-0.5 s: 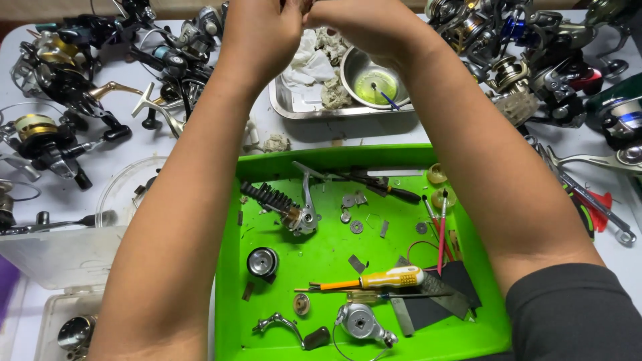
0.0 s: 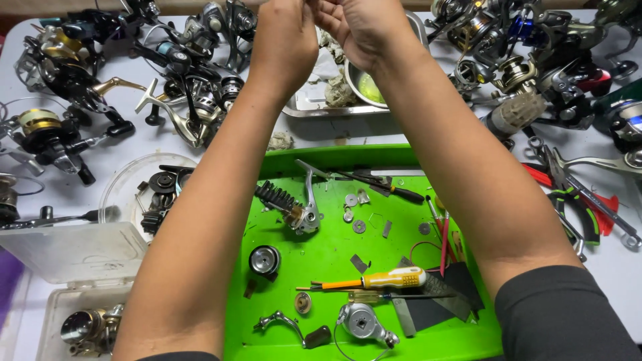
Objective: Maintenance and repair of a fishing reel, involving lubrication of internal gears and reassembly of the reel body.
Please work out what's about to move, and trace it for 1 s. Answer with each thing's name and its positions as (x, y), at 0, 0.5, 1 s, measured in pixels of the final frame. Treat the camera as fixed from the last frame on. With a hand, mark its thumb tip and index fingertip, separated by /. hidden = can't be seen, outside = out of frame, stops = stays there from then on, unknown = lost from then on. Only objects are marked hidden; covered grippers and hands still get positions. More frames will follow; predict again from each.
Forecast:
small wad of white tissue around a reel part: hidden (309, 14) (285, 6)
left hand: (306, 0)/(310, 14) (310, 11)/(298, 40) (292, 16)/(294, 26)
right hand: outside outside/(323, 3) (296, 6)/outside

